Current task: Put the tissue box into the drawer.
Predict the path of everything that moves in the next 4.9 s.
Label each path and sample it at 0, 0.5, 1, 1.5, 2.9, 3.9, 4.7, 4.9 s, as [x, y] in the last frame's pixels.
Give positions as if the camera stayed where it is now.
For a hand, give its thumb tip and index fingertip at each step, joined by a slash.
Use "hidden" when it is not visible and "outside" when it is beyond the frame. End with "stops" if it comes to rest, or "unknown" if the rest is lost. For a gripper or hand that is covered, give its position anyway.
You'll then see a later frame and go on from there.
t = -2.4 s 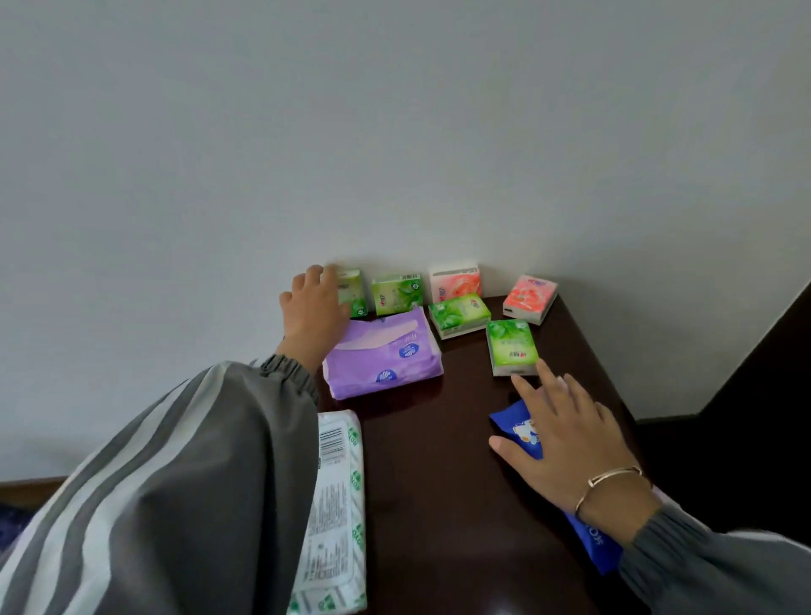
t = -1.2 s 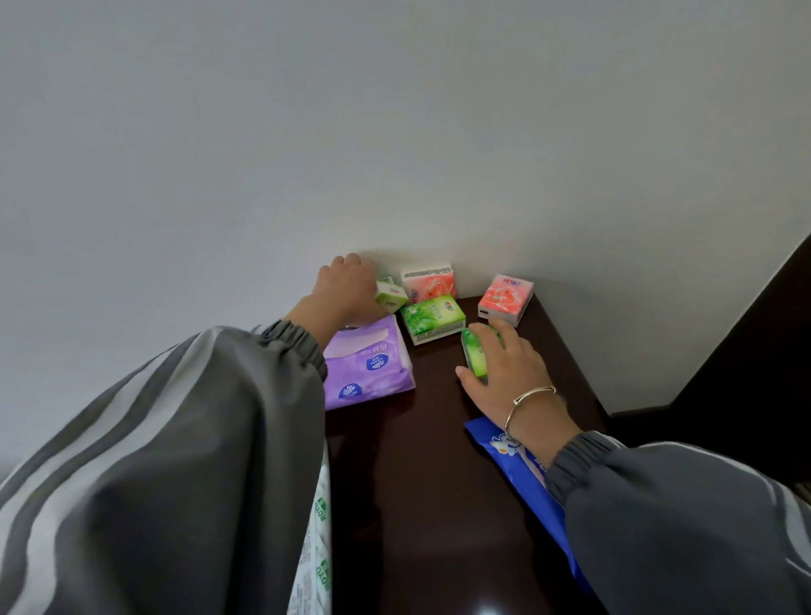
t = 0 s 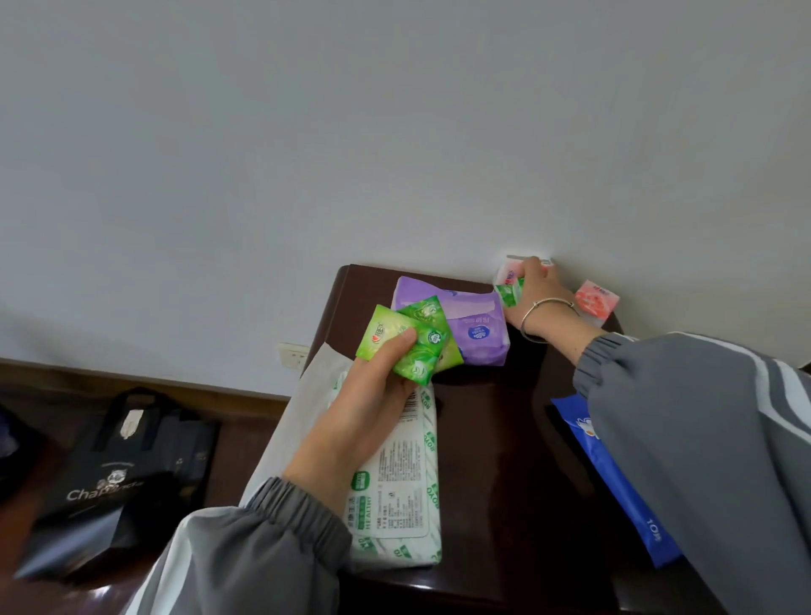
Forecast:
pair of green pocket tissue packs: [411, 340] [415, 327] outside outside outside outside stops
pair of green pocket tissue packs: [512, 293] [643, 347] outside outside outside outside outside outside
left hand: [416, 329]/[430, 317] [423, 318]/[427, 310] outside outside outside outside outside outside
right hand: [492, 295]/[524, 273] [598, 361]/[675, 300] outside outside outside outside outside outside

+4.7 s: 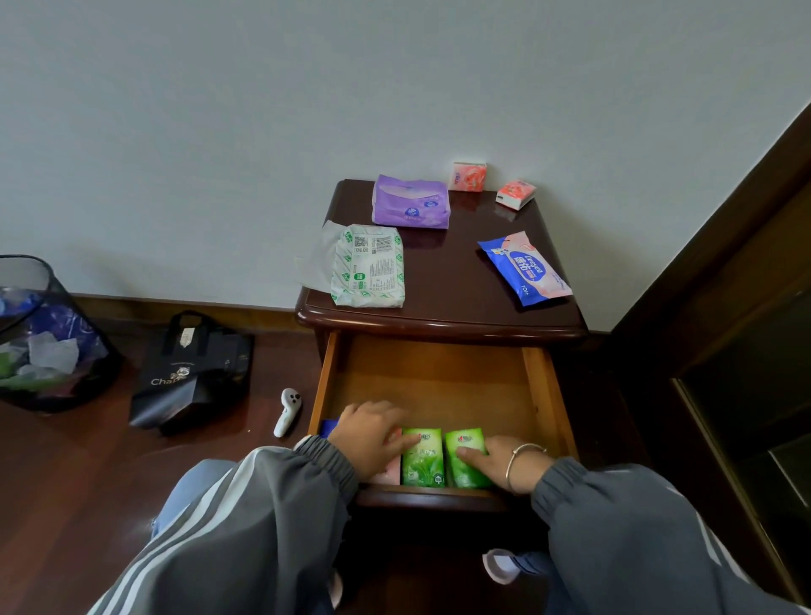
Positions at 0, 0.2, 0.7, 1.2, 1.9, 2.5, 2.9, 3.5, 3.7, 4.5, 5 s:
pair of pink pocket tissue packs: [514, 194] [514, 194] [514, 194] [514, 194] [514, 194] [514, 194] [531, 202] [448, 135] [347, 174] [256, 275] [287, 350]
white and green tissue pack: [366, 265] [366, 265] [366, 265] [366, 265] [366, 265] [366, 265] [366, 265] [366, 265] [366, 265] [399, 249] [451, 391]
left hand: [418, 431]/[410, 410] [369, 420]/[373, 400] [361, 438]/[362, 436] [349, 344]/[356, 324] [448, 189]/[449, 169] [474, 165]/[466, 156] [538, 195]/[522, 201] [450, 118]/[440, 142] [342, 157]/[358, 165] [242, 253]/[262, 256] [273, 333]/[296, 336]
right hand: [455, 447]/[479, 470] [460, 426]/[490, 469] [452, 445]/[459, 423] [522, 339]/[528, 317] [501, 272]/[513, 243] [502, 274]/[512, 249] [503, 270]/[510, 246] [505, 262]/[515, 245] [481, 257]/[480, 250] [410, 262]/[408, 254] [465, 395]/[462, 380]

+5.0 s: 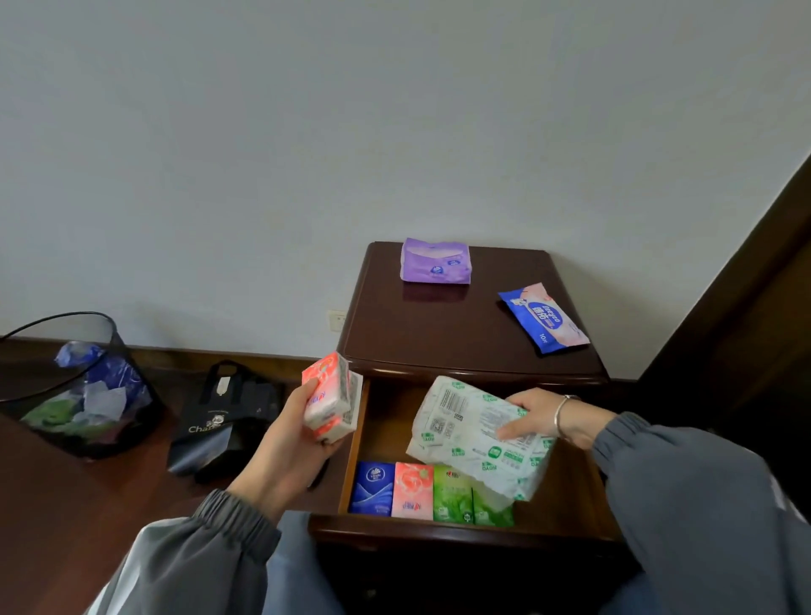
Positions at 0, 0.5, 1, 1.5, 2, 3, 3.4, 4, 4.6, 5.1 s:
pair of pink pocket tissue packs: [331, 397] [336, 415] [338, 417] [356, 424] [463, 437] [531, 500] stops
white and green tissue pack: [482, 437] [484, 436] [423, 431] [423, 428] [424, 416] stops
left hand: [321, 381]/[339, 384] [323, 400]/[344, 402] [326, 400]/[349, 401] [350, 406]/[362, 417] [459, 427]/[451, 436] [377, 452]/[354, 441] [378, 455]/[357, 443] [378, 455]/[360, 444] [397, 293]/[388, 283] [422, 268]/[406, 274]
right hand: [495, 441]/[492, 426] [515, 432]/[501, 414] [482, 448]/[484, 425] [463, 437]/[465, 437] [481, 407]/[469, 435] [525, 489]/[523, 453] [525, 502]/[532, 486] [525, 503]/[539, 497] [542, 323]/[571, 308] [536, 321]/[564, 317]

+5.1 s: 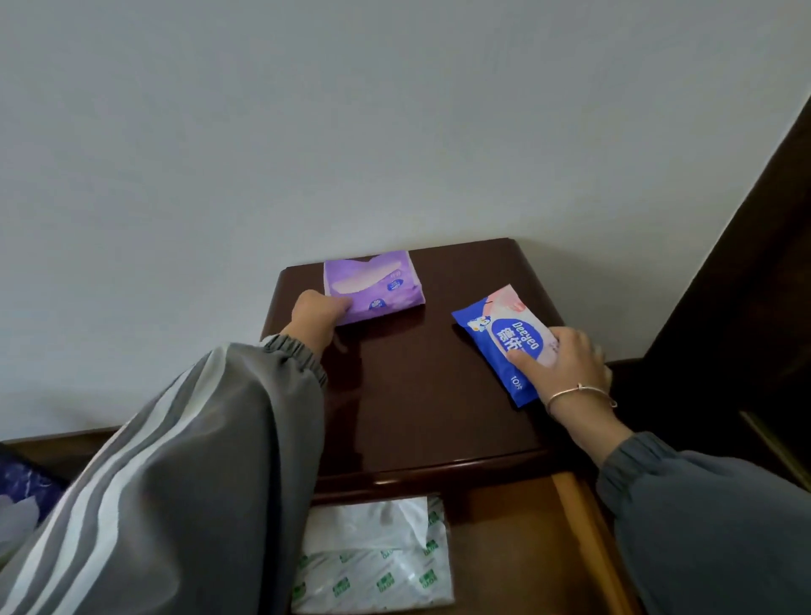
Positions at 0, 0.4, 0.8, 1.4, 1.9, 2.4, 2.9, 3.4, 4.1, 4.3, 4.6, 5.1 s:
blue and pink wet wipes pack: [511, 340] [528, 334] [535, 460] outside outside outside outside outside outside outside hidden hidden
purple tissue pack: [373, 287] [349, 309] [240, 455] outside outside [550, 577] [499, 552] [514, 593] [512, 594] [512, 594] hidden hidden
wooden nightstand drawer: [463, 558] [463, 558] [463, 558] [463, 558] [463, 558] [463, 558] [463, 558] [463, 558] [440, 585] [440, 557] [429, 466] hidden
left hand: [345, 298]/[328, 307] [316, 324]/[307, 319] [196, 477]/[218, 455] outside/[142, 601] outside/[279, 590] outside/[334, 589] outside outside outside outside [303, 522]/[276, 441] [335, 574]/[303, 492]
right hand: [509, 351]/[546, 336] [526, 343]/[557, 332] [560, 419]/[571, 415] [427, 552]/[432, 538] [411, 571]/[406, 566] [635, 599]/[619, 548] [573, 537]/[561, 518] [532, 612]/[529, 533] outside/[577, 594] outside/[588, 537] [521, 485]/[538, 394] [518, 547]/[525, 447]

